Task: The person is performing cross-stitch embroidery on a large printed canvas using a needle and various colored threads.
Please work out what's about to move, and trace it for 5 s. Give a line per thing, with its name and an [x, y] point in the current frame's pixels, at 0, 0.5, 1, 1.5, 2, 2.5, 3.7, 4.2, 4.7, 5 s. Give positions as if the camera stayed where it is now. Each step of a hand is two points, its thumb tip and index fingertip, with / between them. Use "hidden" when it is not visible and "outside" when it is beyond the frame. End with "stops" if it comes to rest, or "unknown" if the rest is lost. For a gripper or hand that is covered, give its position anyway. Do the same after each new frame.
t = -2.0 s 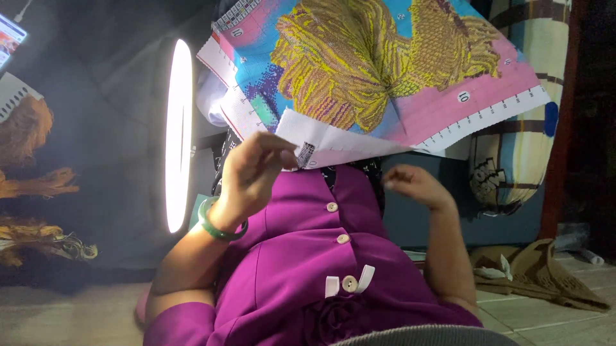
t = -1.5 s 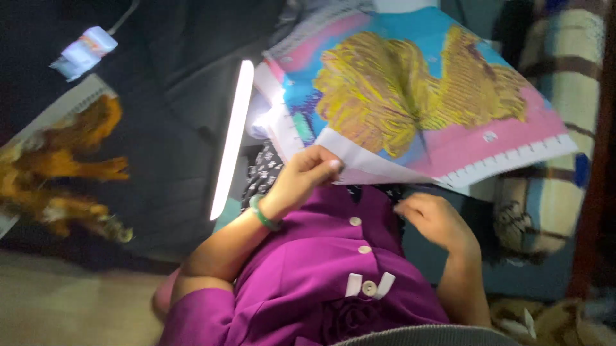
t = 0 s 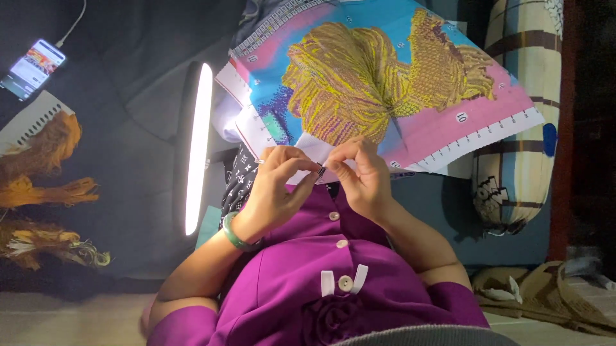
printed cross-stitch canvas with goldfish design: [380, 88] [378, 89] [379, 89] [373, 90] [368, 92] [375, 87] [387, 88] stops
white organizer card with colored threads: [37, 173] [37, 173] [37, 173] [37, 173] [37, 173] [37, 173] outside outside hidden hidden
small embroidery needle: [322, 168] [316, 175] [315, 176] hidden hidden hidden [319, 159] [323, 141] [328, 110] [275, 114]
left hand: [316, 175]/[318, 169] [314, 180]/[314, 174] [303, 176]/[304, 176] [39, 217]/[44, 222] [64, 154]/[61, 154] outside [60, 158]/[21, 119] outside outside outside
right hand: [330, 160]/[333, 162] [319, 170]/[323, 174] [321, 170]/[326, 172] [345, 180]/[344, 185] [332, 187]/[332, 193] [332, 168]/[344, 161] [320, 163]/[325, 161] [369, 95]/[370, 91] [328, 91]/[330, 91] [277, 129]/[275, 128]

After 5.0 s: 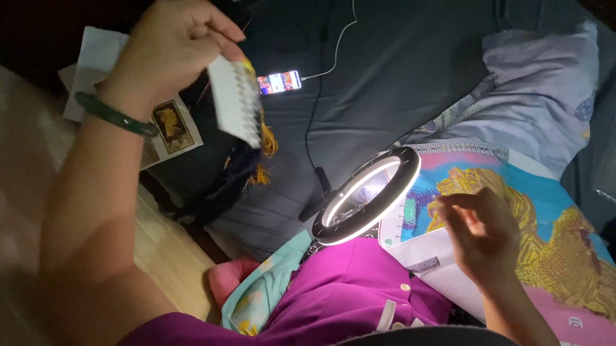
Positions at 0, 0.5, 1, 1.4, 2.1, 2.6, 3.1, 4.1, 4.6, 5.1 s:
white organizer card with colored threads: [239, 120] [285, 110] [282, 111] [282, 110] [292, 111] [312, 119] [312, 119] [325, 119] [322, 116] [321, 116]
small embroidery needle: [448, 197] [387, 152] hidden hidden hidden hidden hidden hidden hidden hidden
left hand: [219, 43]/[243, 39] [312, 82]/[280, 78] [310, 78]/[271, 84] [309, 77]/[276, 81] [288, 141]/[282, 122] [312, 148]/[317, 136] [314, 137]/[320, 131] [326, 139]/[332, 140] [321, 145]/[324, 136] [322, 136]/[326, 130]
right hand: [443, 206]/[442, 205] [393, 149]/[387, 145] [392, 141]/[386, 138] [382, 145]/[383, 149] [350, 164]/[348, 159] [330, 178]/[327, 174] [324, 179]/[323, 177] [325, 175]/[323, 170] [333, 171]/[332, 167] [325, 178]/[325, 176]

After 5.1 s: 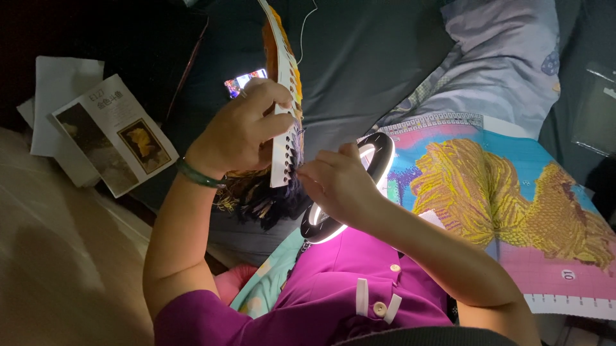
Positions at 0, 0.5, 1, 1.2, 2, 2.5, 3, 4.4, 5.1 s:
white organizer card with colored threads: [286, 115] [292, 115] [290, 116] [289, 116] [290, 126] [291, 129] [291, 148] [236, 116] [228, 117]
strand of dark embroidery thread: hidden hidden [294, 184] [293, 188] [292, 193] [283, 200] [266, 218] [278, 249] [387, 259]
left hand: [291, 135]/[293, 129] [296, 138]/[297, 128] [288, 143]/[290, 128] [288, 153]/[285, 130] [286, 160]/[277, 132] [292, 159]/[277, 134] [279, 173]/[278, 142] [174, 87]/[197, 92] [160, 97]/[183, 88]
right hand: [300, 177]/[301, 174] [298, 182]/[304, 178] [297, 191]/[300, 182] [298, 193]/[299, 190] [299, 198]/[296, 194] [285, 208]/[290, 206] [270, 230]/[270, 228] [286, 255]/[289, 254] [392, 261]/[391, 265]

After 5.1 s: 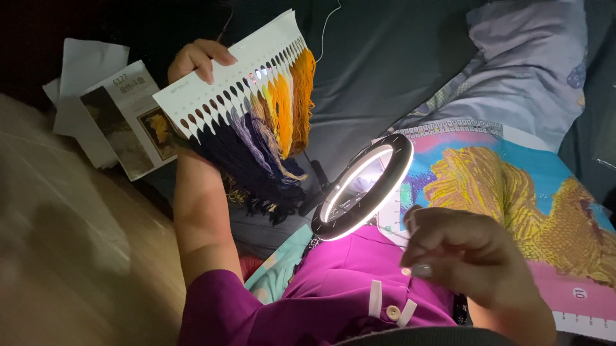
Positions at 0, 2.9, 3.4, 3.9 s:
white organizer card with colored threads: [248, 111] hidden [236, 139] [322, 157]
strand of dark embroidery thread: [397, 264] outside stops

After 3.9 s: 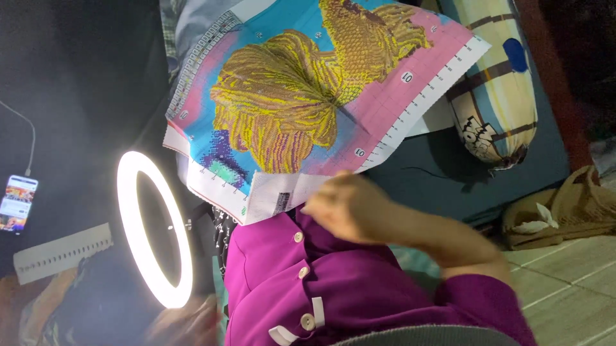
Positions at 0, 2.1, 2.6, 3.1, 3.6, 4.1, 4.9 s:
printed cross-stitch canvas with goldfish design: [313, 98] [313, 98] [313, 98] [313, 98] [308, 107] [307, 118] [308, 117]
strand of dark embroidery thread: [433, 174] hidden [297, 283] [422, 190] [381, 209] [349, 172] [402, 191]

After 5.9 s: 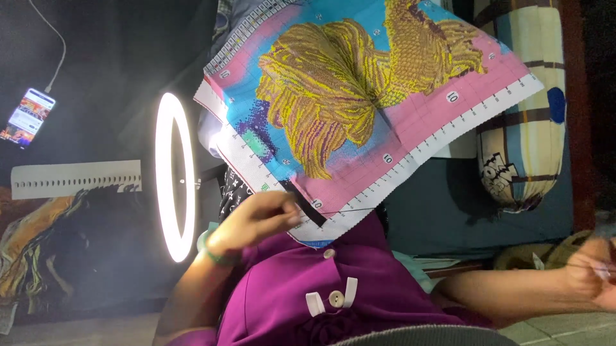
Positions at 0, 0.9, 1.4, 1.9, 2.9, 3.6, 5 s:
strand of dark embroidery thread: [356, 211] [575, 212] [442, 193] [340, 178] [319, 162] [305, 173] [300, 167]
small embroidery needle: [599, 271] [572, 214] hidden hidden hidden hidden hidden
left hand: [299, 218]/[288, 226] outside [225, 266]/[224, 267] [285, 149]/[287, 149] [326, 180]/[320, 168] [266, 144]/[283, 149] [157, 164]/[114, 159]
right hand: [551, 238]/[559, 247] [593, 205]/[601, 211] [583, 231]/[579, 219] [598, 159]/[589, 155] [310, 185]/[311, 170] [329, 172]/[323, 177] [315, 155]/[312, 161]

